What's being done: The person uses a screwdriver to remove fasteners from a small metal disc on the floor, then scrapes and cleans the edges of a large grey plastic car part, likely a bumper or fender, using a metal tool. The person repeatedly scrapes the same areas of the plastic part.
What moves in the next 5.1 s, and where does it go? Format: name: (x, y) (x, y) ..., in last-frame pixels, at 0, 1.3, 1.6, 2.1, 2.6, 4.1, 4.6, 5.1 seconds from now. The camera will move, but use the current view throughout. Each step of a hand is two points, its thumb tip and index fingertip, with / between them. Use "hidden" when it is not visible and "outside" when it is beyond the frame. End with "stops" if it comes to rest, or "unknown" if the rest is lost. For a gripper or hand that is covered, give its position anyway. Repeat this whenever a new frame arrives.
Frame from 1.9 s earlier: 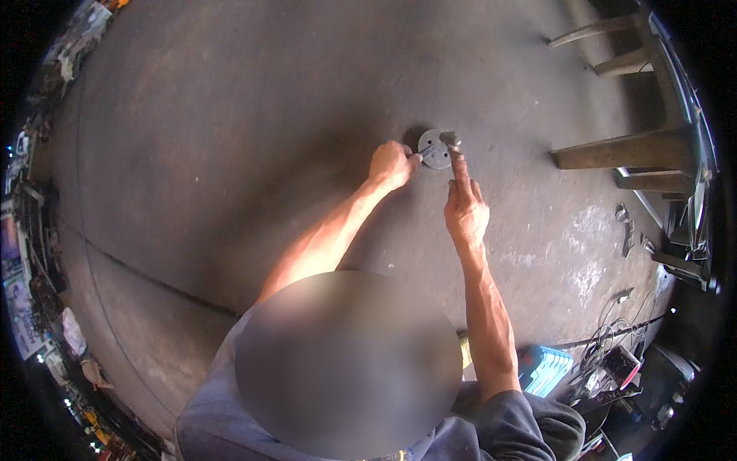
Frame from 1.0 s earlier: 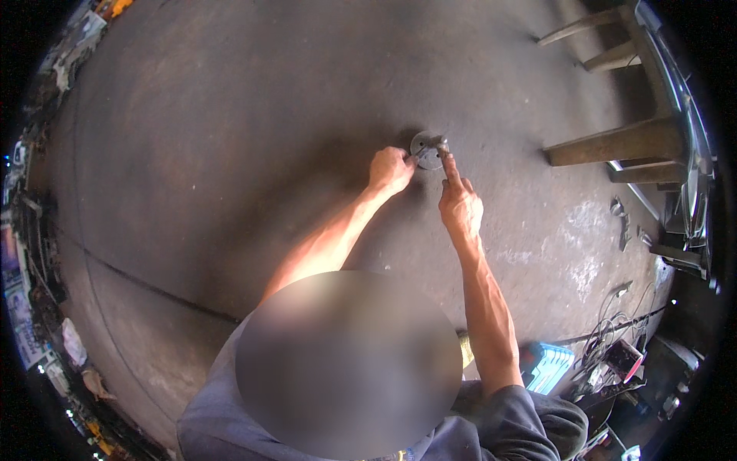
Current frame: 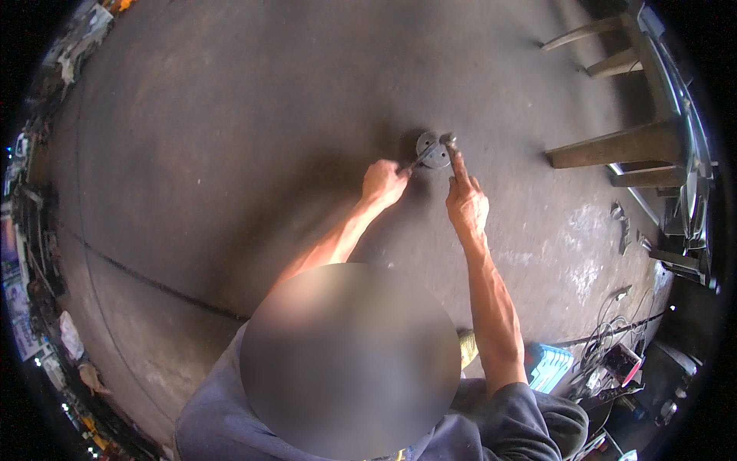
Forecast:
thin flat metal strip: (407, 169) (416, 157) (415, 158) (400, 170) (396, 179) (416, 156) stops
left hand: (407, 171)/(394, 177) (422, 156)/(410, 165) (421, 155)/(409, 165) (400, 174)/(395, 181) (392, 181)/(386, 191) (418, 158)/(407, 162) stops

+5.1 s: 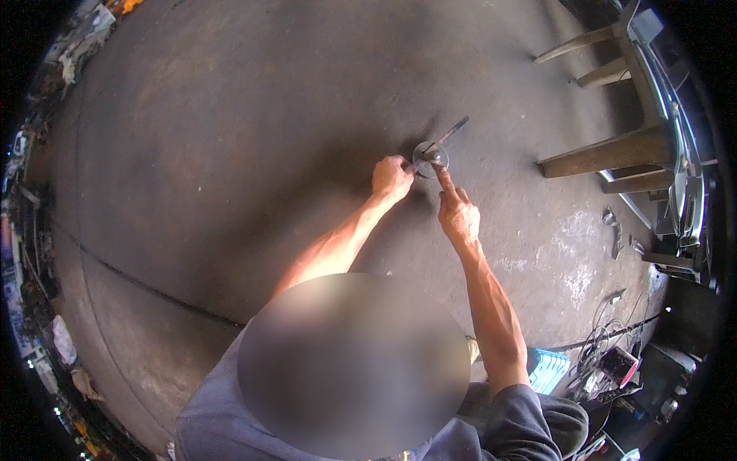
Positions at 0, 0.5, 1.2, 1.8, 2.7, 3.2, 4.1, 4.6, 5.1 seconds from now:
ball-peen hammer: (446, 181) (449, 180) (452, 180) (455, 180) (448, 181) (452, 181) (451, 180) (451, 182) (460, 186)
thin flat metal strip: (416, 165) (416, 166) (419, 165) (423, 160) (415, 166) (413, 171) (409, 184) (398, 197) (401, 194)
left hand: (414, 168)/(406, 168) (415, 166)/(408, 167) (417, 165)/(408, 163) (421, 163)/(410, 163) (411, 172)/(399, 172) (410, 175)/(400, 173) (408, 185)/(401, 197) (395, 198)/(390, 209) (398, 197)/(393, 206)

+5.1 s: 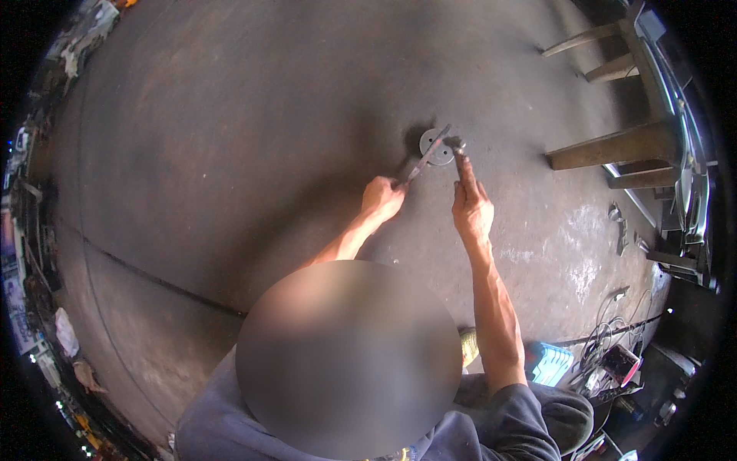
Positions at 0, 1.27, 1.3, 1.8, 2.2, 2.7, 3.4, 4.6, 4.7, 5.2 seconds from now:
ball-peen hammer: (465, 173) (532, 266) stops
thin flat metal strip: (405, 182) (421, 160) (421, 159) (383, 64) (364, 38) hidden hidden (419, 193) stops
grey sandpaper sheet: hidden hidden hidden hidden (592, 379) (592, 379) (588, 379) (435, 181) stops
left hand: (402, 186)/(397, 195) (414, 172)/(426, 163) (416, 165)/(429, 156) (371, 68)/(381, 61) (390, 12)/(377, 36) (393, 65)/(364, 57) (435, 72)/(413, 76) (425, 178)/(430, 171) (423, 182)/(429, 176) (427, 195)/(433, 187)
right hand: (457, 184)/(464, 157) (531, 274)/(538, 266) (547, 277)/(554, 269) (634, 347)/(636, 348) (560, 375)/(555, 379) (574, 382)/(571, 382) (573, 383)/(572, 382) (461, 198)/(442, 173) (442, 199)/(429, 175) (443, 195)/(438, 183)

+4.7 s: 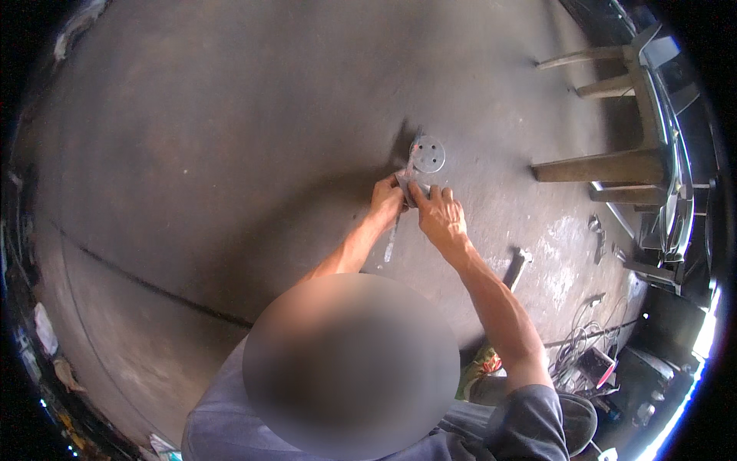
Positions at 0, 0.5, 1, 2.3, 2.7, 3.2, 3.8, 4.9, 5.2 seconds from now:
ball-peen hammer: (515, 273) (515, 273) (515, 273) (515, 273) (515, 273) (515, 273) (515, 273) (456, 167) (452, 173)
thin flat metal strip: (402, 198) (406, 202) (404, 196) (404, 190) (400, 188) (399, 187) (402, 180) (366, 175) (367, 173)
grey sandpaper sheet: (413, 189) (414, 188) (420, 173) (460, 157) (447, 176) (421, 166) (464, 274) stops
left hand: (409, 186)/(415, 180) (413, 200)/(418, 192) (411, 205)/(411, 188) (410, 188)/(413, 182) (404, 187)/(408, 184) (407, 183)/(409, 177) (410, 179)/(406, 188) (385, 170)/(372, 173) (386, 168)/(371, 171)
right hand: (428, 205)/(416, 181) (429, 201)/(425, 188) (433, 179)/(432, 171) (457, 148)/(460, 147) (441, 187)/(444, 181) (431, 174)/(423, 155) (521, 268)/(530, 276) (447, 175)/(448, 151) (444, 179)/(446, 153)

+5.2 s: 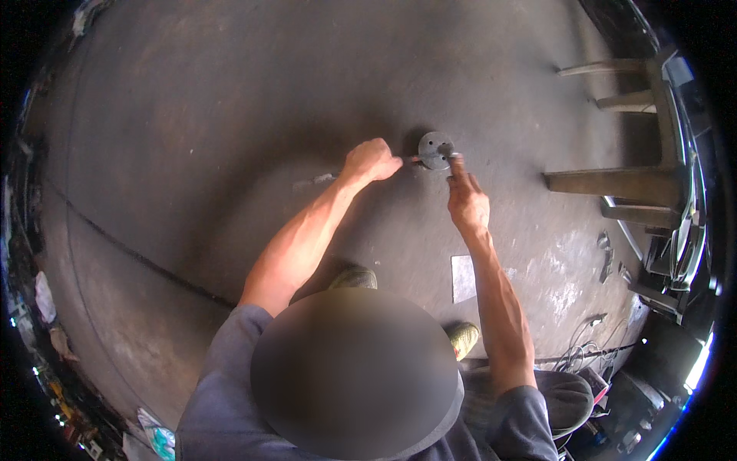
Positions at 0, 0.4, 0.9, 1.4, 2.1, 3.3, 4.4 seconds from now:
ball-peen hammer: (459, 175) (461, 173) (468, 176) (451, 172) (461, 158) (517, 238) (517, 238)
thin flat metal strip: (374, 168) (373, 167) (397, 164) (393, 166) (411, 164) (407, 191) (451, 176)
left hand: (393, 165)/(379, 167) (392, 165)/(378, 166) (410, 158)/(402, 164) (402, 165)/(398, 169) (418, 162)/(414, 168) (409, 194)/(413, 179) (430, 186)/(443, 173)
right hand: (453, 181)/(456, 155) (451, 183)/(456, 157) (453, 178)/(463, 153) (440, 178)/(445, 152) (449, 168)/(454, 142) (492, 200)/(495, 191) (476, 165)/(464, 164)

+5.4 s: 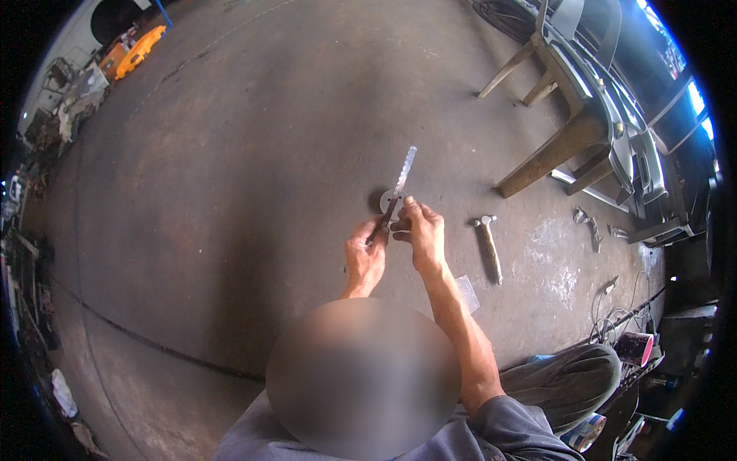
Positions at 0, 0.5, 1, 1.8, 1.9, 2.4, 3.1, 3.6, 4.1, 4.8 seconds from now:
thin flat metal strip: (386, 219) (386, 223) (386, 213) (447, 221) (453, 242) (526, 221) (652, 230) (669, 195) (653, 189) (653, 175)
grey sandpaper sheet: (465, 295) (465, 295) (465, 295) (465, 295) (465, 295) (465, 295) (430, 229) (664, 135) hidden hidden
left hand: (382, 230)/(384, 219) (378, 233)/(385, 222) (387, 224)/(388, 223) (345, 242)/(342, 261) (360, 237)/(360, 252) (425, 285)/(425, 265) (406, 214)/(407, 179) (636, 124)/(619, 104) (625, 127)/(615, 111) (628, 139)/(618, 121)
right hand: (406, 208)/(400, 208) (405, 209)/(397, 205) (408, 197)/(400, 203) (476, 198)/(471, 199) (458, 208)/(453, 210) (517, 210)/(515, 204) (648, 235)/(648, 222) (652, 177)/(651, 171) (636, 169)/(637, 164) (636, 166)/(638, 161)

